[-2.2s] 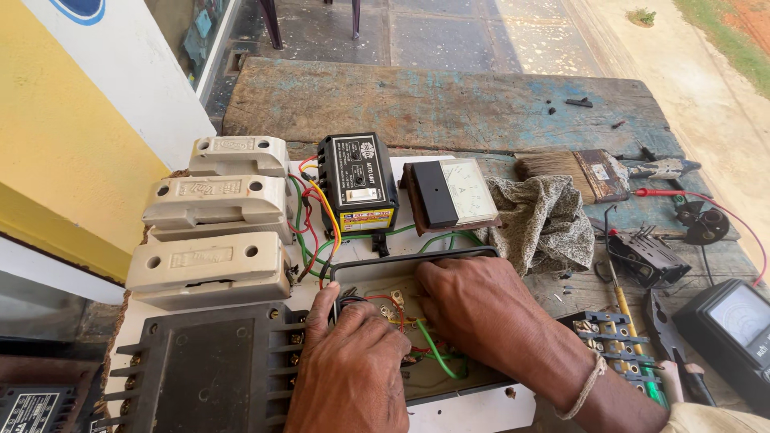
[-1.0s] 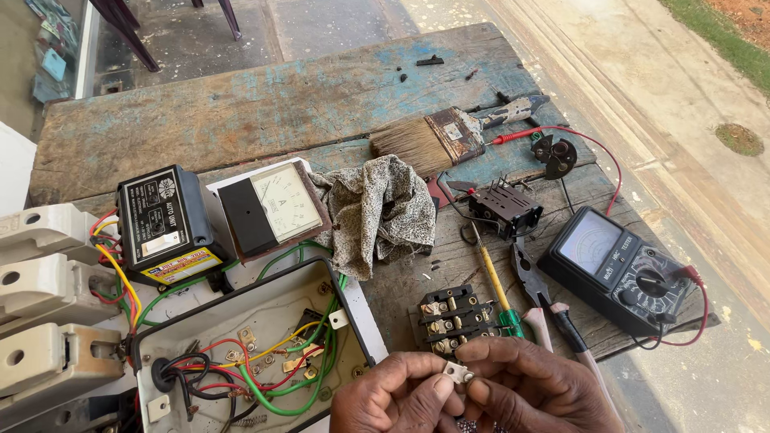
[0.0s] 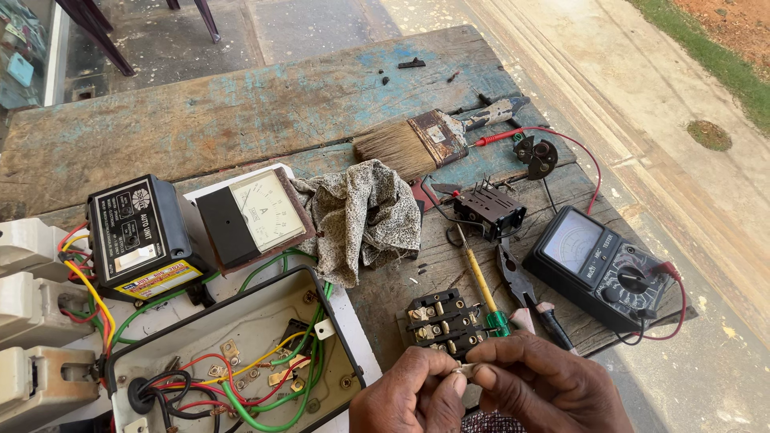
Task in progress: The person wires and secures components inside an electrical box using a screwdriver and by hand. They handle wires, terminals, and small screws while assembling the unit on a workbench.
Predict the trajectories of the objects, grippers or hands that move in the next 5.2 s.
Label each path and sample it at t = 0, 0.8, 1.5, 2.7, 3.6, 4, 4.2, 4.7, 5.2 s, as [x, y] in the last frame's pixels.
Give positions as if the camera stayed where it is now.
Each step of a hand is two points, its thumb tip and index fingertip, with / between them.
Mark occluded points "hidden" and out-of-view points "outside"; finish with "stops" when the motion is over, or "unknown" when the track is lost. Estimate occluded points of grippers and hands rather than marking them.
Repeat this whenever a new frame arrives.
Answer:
small metal contact plate: [466, 372] [453, 302] [454, 304] hidden hidden hidden hidden hidden hidden
small metal contact plate: hidden hidden hidden hidden hidden hidden [215, 382] [332, 370] [200, 388]
left hand: [455, 374]/[455, 365] [459, 372]/[430, 310] [446, 357]/[430, 311] [325, 399]/[319, 363] outside/[127, 412] outside/[120, 399] outside/[119, 402] [322, 393]/[308, 360] [190, 412]/[185, 378]
right hand: [486, 374]/[482, 357] [458, 288]/[475, 313] [458, 291]/[476, 310] [430, 336]/[435, 313] [161, 388]/[182, 370] [163, 402]/[190, 380] [222, 381]/[244, 371] [355, 362]/[348, 333] [333, 332]/[327, 316]

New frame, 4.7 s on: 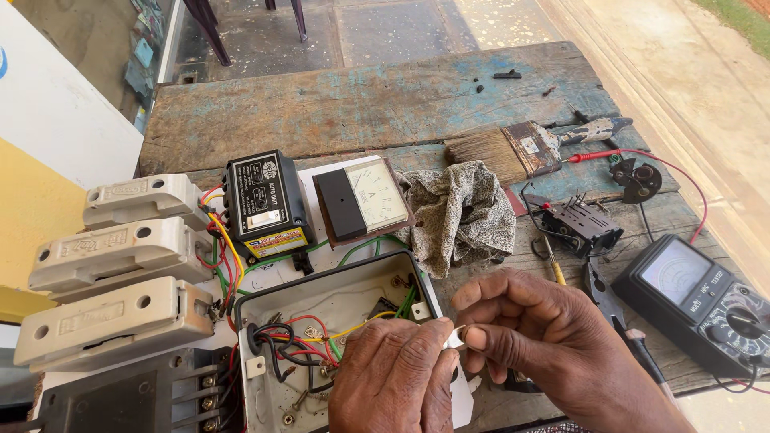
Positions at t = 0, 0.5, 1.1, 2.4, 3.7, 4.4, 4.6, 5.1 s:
small metal contact plate: [455, 338] [325, 336] [309, 342] [256, 333] [250, 336] hidden hidden hidden
small terminal screw: hidden hidden hidden hidden hidden [524, 291] [579, 318] [565, 313]
left hand: [447, 356]/[441, 323] [316, 356]/[315, 325] [300, 366]/[297, 325] [246, 341]/[253, 326] [245, 347]/[251, 331] [420, 398]/[407, 391] [457, 401]/[441, 388] [498, 399]/[489, 382]
right hand: [474, 335]/[463, 310] [452, 306]/[441, 292] [357, 282]/[347, 266] [315, 373]/[300, 372] [299, 358]/[309, 332] [538, 288]/[524, 276] [600, 331]/[586, 309] [579, 319]/[572, 299]

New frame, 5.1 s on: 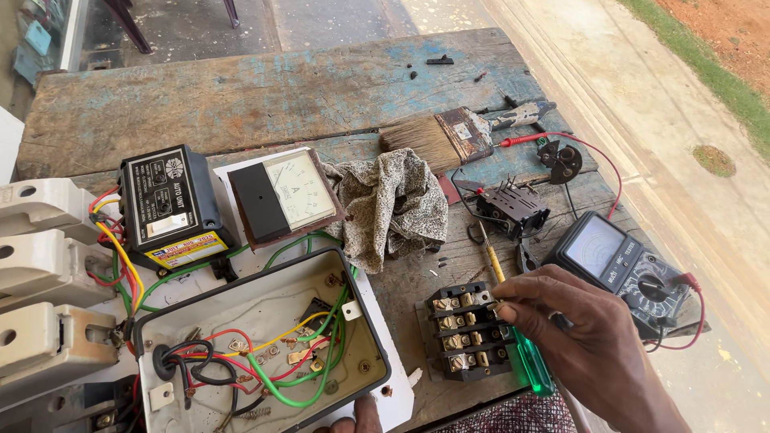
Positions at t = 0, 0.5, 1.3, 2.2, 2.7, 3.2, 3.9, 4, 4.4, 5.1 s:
left hand: [438, 395]/[427, 380] [504, 387]/[473, 298] [509, 382]/[460, 288] [505, 382]/[460, 287] [507, 381]/[460, 285] [506, 380]/[459, 283] [506, 376]/[458, 278] [505, 376]/[457, 275] [509, 379]/[459, 271] [511, 378]/[459, 272]
right hand: [506, 313]/[500, 293] [507, 295]/[497, 285] [502, 292]/[497, 283] [493, 289]/[490, 293] [490, 295]/[497, 292] [477, 287]/[496, 284] stops

